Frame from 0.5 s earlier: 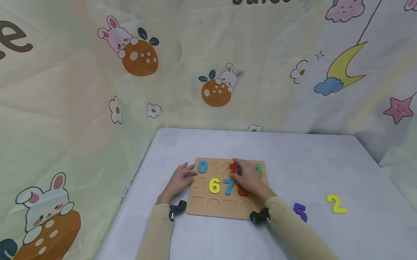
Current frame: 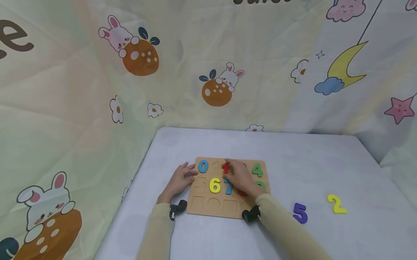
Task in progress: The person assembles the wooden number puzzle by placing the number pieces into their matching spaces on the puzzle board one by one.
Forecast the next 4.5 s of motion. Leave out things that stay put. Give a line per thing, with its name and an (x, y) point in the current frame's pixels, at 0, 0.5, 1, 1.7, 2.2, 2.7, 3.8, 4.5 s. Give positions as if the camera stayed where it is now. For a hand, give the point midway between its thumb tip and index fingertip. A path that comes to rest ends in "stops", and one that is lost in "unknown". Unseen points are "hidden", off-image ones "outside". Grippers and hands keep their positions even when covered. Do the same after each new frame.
red number 1 piece: (226, 168) (221, 167) (217, 166) stops
right hand: (225, 168) (220, 165) (217, 166) (216, 166) (229, 165) (254, 167) (295, 193) (298, 208)

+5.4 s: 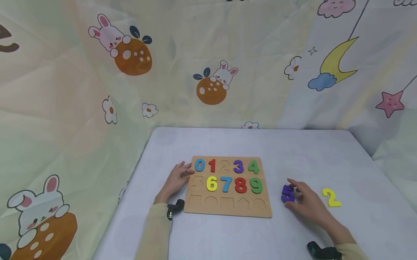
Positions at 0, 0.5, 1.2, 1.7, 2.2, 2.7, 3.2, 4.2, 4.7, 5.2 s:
purple number 5 piece: (288, 194) (273, 187) (254, 183) (236, 179) (221, 180) (211, 182) (202, 183) (198, 183) stops
right hand: (289, 193) (274, 187) (252, 183) (233, 180) (219, 181) (208, 181) (200, 182) (196, 182) (199, 182) (223, 173)

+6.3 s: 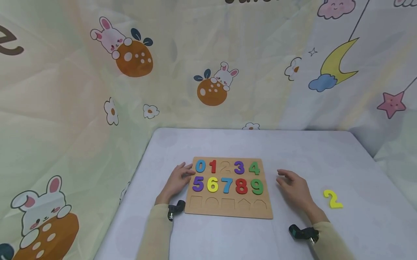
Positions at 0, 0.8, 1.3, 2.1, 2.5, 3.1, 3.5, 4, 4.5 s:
yellow number 2 piece: (333, 199) (333, 199) (330, 197) (323, 193) (314, 189) (285, 178) (269, 172) (250, 166) (239, 165)
right hand: (281, 176) (329, 185) (333, 194) (327, 192) (318, 188) (288, 177) (271, 171) (252, 165) (239, 164)

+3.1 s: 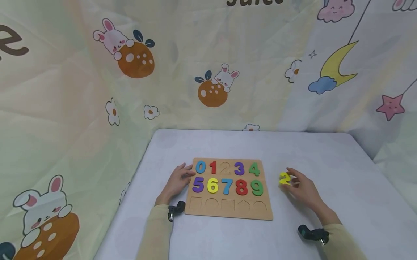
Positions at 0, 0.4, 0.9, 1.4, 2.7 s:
yellow number 2 piece: (285, 179) (269, 173) (250, 167) (239, 166) (225, 168)
right hand: (288, 178) (271, 172) (252, 166) (240, 165) (226, 167)

